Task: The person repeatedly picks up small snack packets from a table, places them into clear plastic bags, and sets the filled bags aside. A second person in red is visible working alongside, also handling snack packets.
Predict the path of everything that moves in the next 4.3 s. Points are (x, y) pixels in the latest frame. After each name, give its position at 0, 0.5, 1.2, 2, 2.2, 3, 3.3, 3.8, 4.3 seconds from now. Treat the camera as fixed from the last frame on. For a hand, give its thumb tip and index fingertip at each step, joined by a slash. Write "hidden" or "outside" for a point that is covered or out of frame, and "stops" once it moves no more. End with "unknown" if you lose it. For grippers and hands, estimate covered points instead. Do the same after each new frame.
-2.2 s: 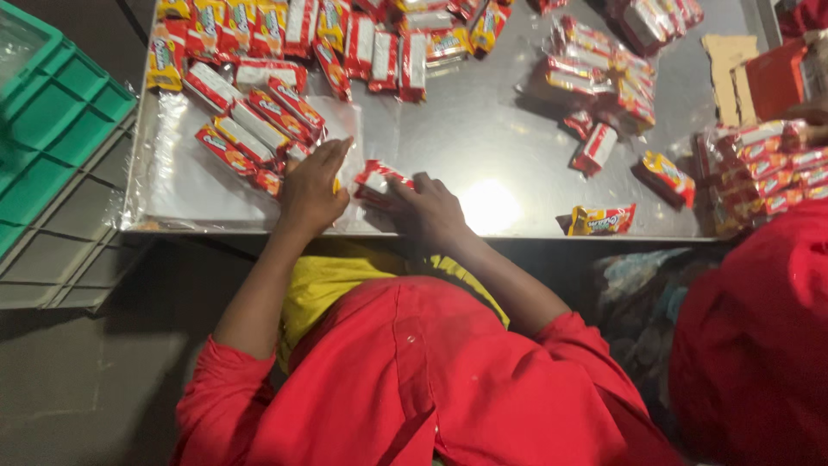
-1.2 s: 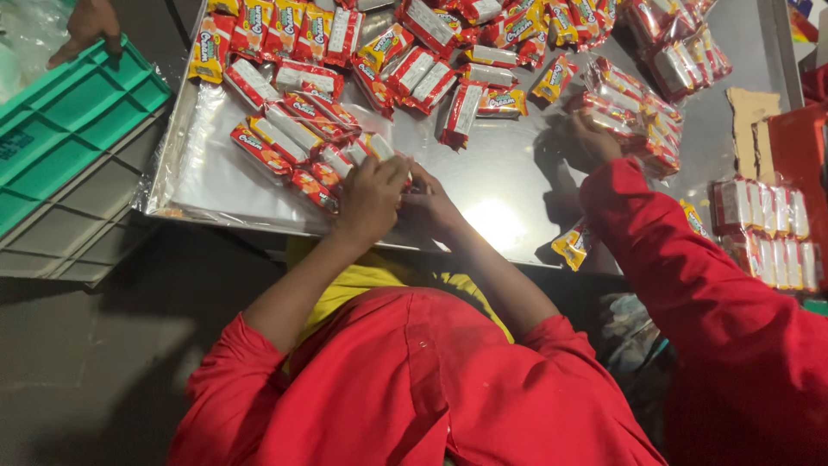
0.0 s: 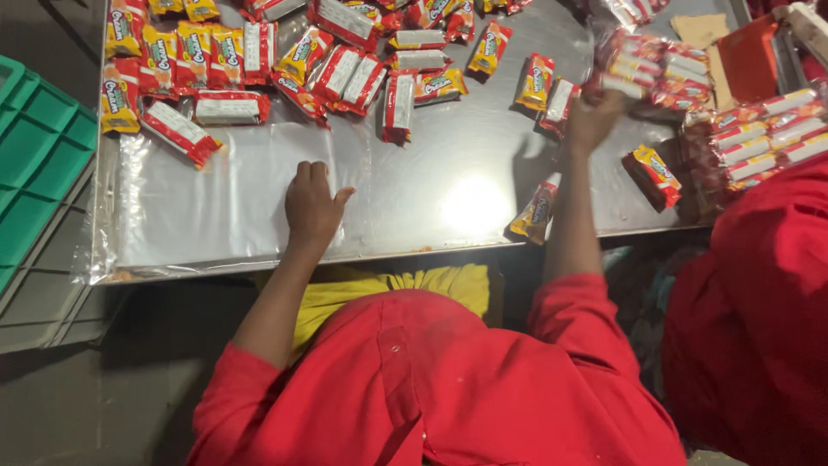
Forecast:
clear plastic bag: (246, 197) (231, 191) (231, 188) (239, 183) (235, 180) (233, 185) (229, 196) (235, 190) (285, 192)
bunch of red and yellow snack packets: hidden hidden hidden (418, 74) (416, 52) (409, 78) (353, 149) (296, 183) (284, 189)
left hand: (348, 189)/(324, 171) (296, 181)/(289, 182) (288, 191)/(276, 201) (316, 221)/(312, 220) (298, 230)/(313, 223) (303, 198)/(316, 185) (337, 204)/(335, 174) (314, 199)/(324, 159) (380, 264)/(412, 232)
right hand: (579, 92)/(595, 90) (336, 205)/(336, 204) (322, 193)/(328, 197) (379, 115)/(407, 76) (392, 88)/(395, 49) (418, 117)/(412, 61) (351, 191)/(378, 128) (321, 211)/(314, 183) (292, 200)/(292, 167)

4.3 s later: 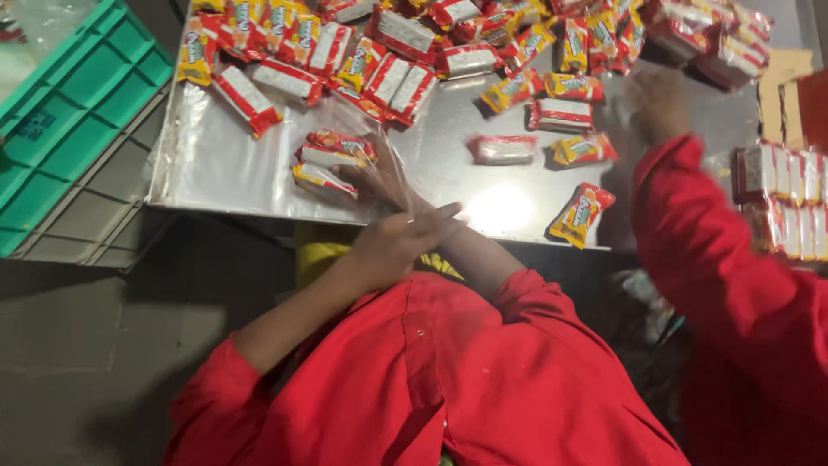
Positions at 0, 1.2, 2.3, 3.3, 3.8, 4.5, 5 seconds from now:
clear plastic bag: (339, 166) (365, 171) (343, 163) (350, 141) (361, 151) (356, 154) (351, 147)
bunch of red and yellow snack packets: hidden (571, 147) (466, 143) (369, 125) (383, 138) (352, 118) (352, 118)
left hand: (419, 251)/(457, 223) (353, 199)/(369, 170) (354, 189)/(360, 155) (400, 185)/(422, 124) (437, 209)/(450, 159) (397, 206)/(410, 164) (381, 205)/(399, 158)
right hand: (339, 176)/(343, 144) (545, 138)/(551, 105) (464, 171)/(473, 142) (412, 177)/(397, 149) (408, 172)/(404, 128) (419, 212)/(410, 176) (545, 187)/(551, 138)

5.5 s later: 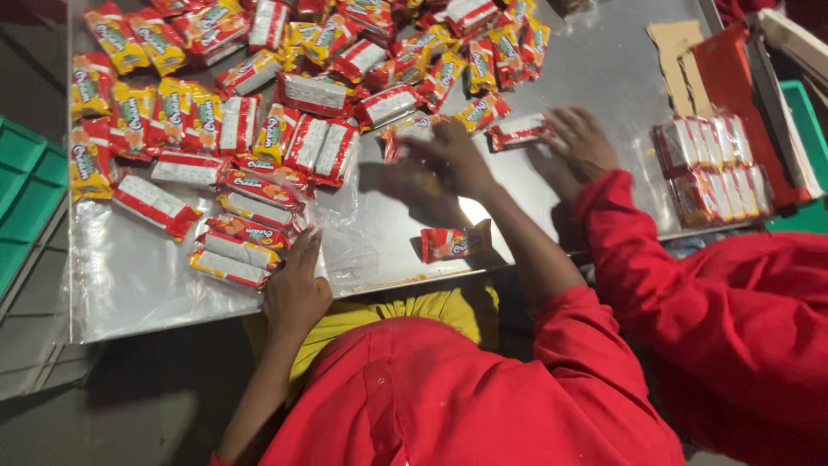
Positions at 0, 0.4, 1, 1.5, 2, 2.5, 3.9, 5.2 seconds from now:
clear plastic bag: (269, 227) (251, 233) (246, 228) (235, 227) (217, 236) (219, 214) (235, 219) (206, 235)
bunch of red and yellow snack packets: (239, 252) (239, 252) (239, 252) (239, 252) (217, 240) (209, 224) (201, 241) (187, 254)
bunch of red and yellow snack packets: (263, 198) (263, 198) (263, 198) (263, 198) (237, 186) (212, 172) (212, 189) (189, 200)
bunch of red and yellow snack packets: (411, 136) (342, 136) (380, 172) (346, 185) (357, 212) (286, 199) (294, 238) (293, 240)
bunch of red and yellow snack packets: hidden hidden hidden hidden hidden hidden (427, 174) (309, 187)
left hand: (313, 274)/(316, 225) (312, 275)/(309, 229) (321, 256)/(319, 215) (334, 234)/(323, 193) (350, 255)/(329, 192) (341, 250)/(335, 198) (315, 235)/(308, 190) (311, 213)/(267, 156)
right hand: (420, 165)/(406, 135) (364, 168)/(345, 126) (403, 198)/(375, 149) (369, 221)/(363, 173) (352, 229)/(334, 197) (300, 224)/(288, 201) (428, 192)/(426, 153) (327, 211)/(324, 182)

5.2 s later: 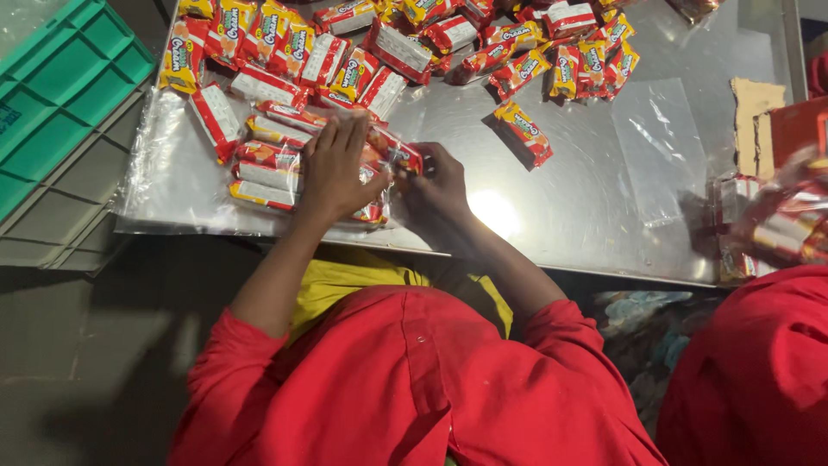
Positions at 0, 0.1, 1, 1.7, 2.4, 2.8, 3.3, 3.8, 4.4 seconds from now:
clear plastic bag: (310, 162) (312, 162) (320, 145) (637, 118) (679, 169) stops
bunch of red and yellow snack packets: (268, 177) (266, 176) (279, 162) hidden hidden hidden hidden hidden hidden
bunch of red and yellow snack packets: (285, 127) (286, 125) (290, 103) hidden hidden hidden hidden hidden hidden
bunch of red and yellow snack packets: (366, 194) (367, 193) (350, 179) hidden hidden hidden hidden hidden hidden
bunch of red and yellow snack packets: (393, 149) (394, 149) (369, 130) hidden hidden hidden hidden hidden hidden
clear plastic bag: hidden hidden hidden (268, 159) (282, 163) (291, 169) (314, 171) (292, 166) (294, 160)
bunch of red and yellow snack packets: (523, 133) (523, 133) (523, 133) (523, 133) (523, 133) (523, 133) (509, 100) (417, 74) (541, 62)
left hand: (390, 174)/(368, 107) (392, 171)/(368, 113) (456, 193)/(455, 181) (376, 176)/(355, 161) (369, 184)/(358, 181) (319, 161)/(306, 161) (345, 194)/(346, 196) (335, 198)/(344, 186) (303, 189)/(306, 180)
right hand: (403, 177)/(408, 148) (401, 161)/(403, 148) (408, 132)/(416, 136) (595, 138)/(613, 138) (383, 173)/(386, 178) (387, 182)/(394, 184) (493, 123)/(515, 85) (405, 105)/(418, 65) (517, 66)/(537, 28)

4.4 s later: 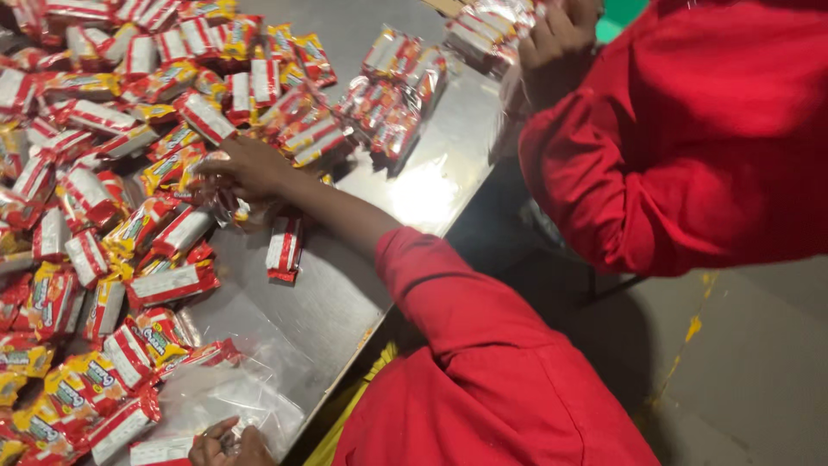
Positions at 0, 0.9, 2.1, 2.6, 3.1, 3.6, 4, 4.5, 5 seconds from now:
clear plastic bag: (233, 408) (218, 440) (245, 427) (228, 433) (244, 391) (260, 396) (256, 398) (275, 400) (267, 403)
bunch of red and yellow snack packets: (222, 192) (253, 263) (226, 418) (222, 448) (233, 424) (221, 460) outside outside outside
bunch of red and yellow snack packets: hidden hidden (306, 234) (306, 234) (306, 234) (306, 234) (333, 220) (152, 434) (278, 330)
left hand: (247, 432)/(241, 427) (256, 423)/(225, 407) (233, 415)/(197, 411) (255, 418)/(219, 376) (329, 385)/(296, 345) (285, 398)/(251, 374) (283, 408)/(248, 385) (292, 411)/(262, 390) (293, 410)/(267, 387)
right hand: (235, 188)/(203, 165) (291, 259)/(263, 235) (297, 384)/(240, 388) (287, 396)/(251, 421) (278, 402)/(244, 384) (320, 363)/(310, 363) (360, 218)/(362, 201) (223, 367)/(175, 372) (306, 285)/(292, 271)

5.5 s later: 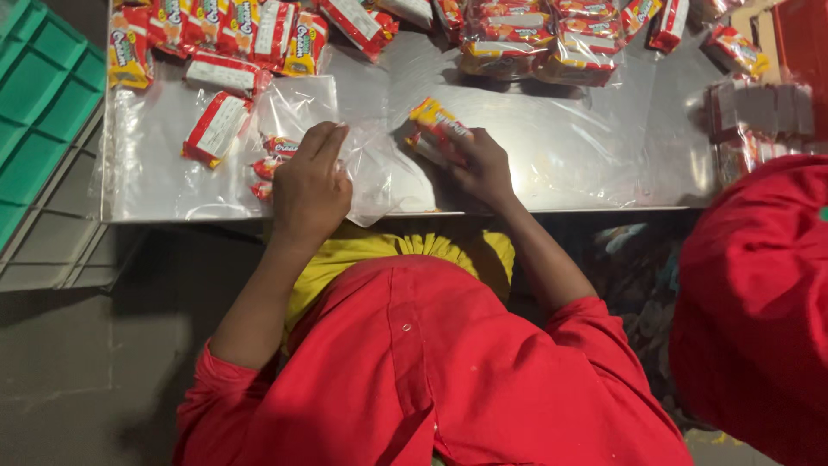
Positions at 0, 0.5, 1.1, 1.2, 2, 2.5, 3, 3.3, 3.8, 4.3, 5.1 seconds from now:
clear plastic bag: (317, 162) (313, 136) (326, 122) (328, 124) (293, 123) (295, 118) (292, 120) (291, 117) (308, 111) (323, 85) (300, 94)
bunch of red and yellow snack packets: (282, 168) (284, 160) (294, 154) (295, 153) (267, 127) (267, 127) (267, 127) (267, 127) (261, 104) (265, 73) (285, 84)
bunch of red and yellow snack packets: (439, 133) (320, 117) (326, 91) (314, 81) (314, 81) (314, 81) (314, 81) (314, 81) (314, 81) (319, 40) (315, 39)
bunch of red and yellow snack packets: hidden hidden hidden hidden outside (477, 52) (540, 49) (470, 100) (441, 74) (353, 117) (326, 108)
left hand: (340, 171)/(345, 129) (383, 184)/(400, 118) (409, 185)/(426, 132) (409, 192)/(426, 138) (355, 187)/(362, 147) (354, 173)/(361, 136) (344, 171)/(352, 136) (340, 169)/(348, 132) (338, 144)/(349, 101) (329, 138)/(347, 50) (388, 159)/(411, 97)
right hand: (446, 169)/(443, 126) (357, 158)/(332, 130) (364, 142)/(359, 112) (361, 150)/(357, 122) (366, 26)/outside (466, 83)/(476, 29) (522, 90)/(548, 36) (484, 126)/(473, 86) (434, 113)/(444, 64) (373, 164)/(352, 122) (337, 126)/(345, 103)

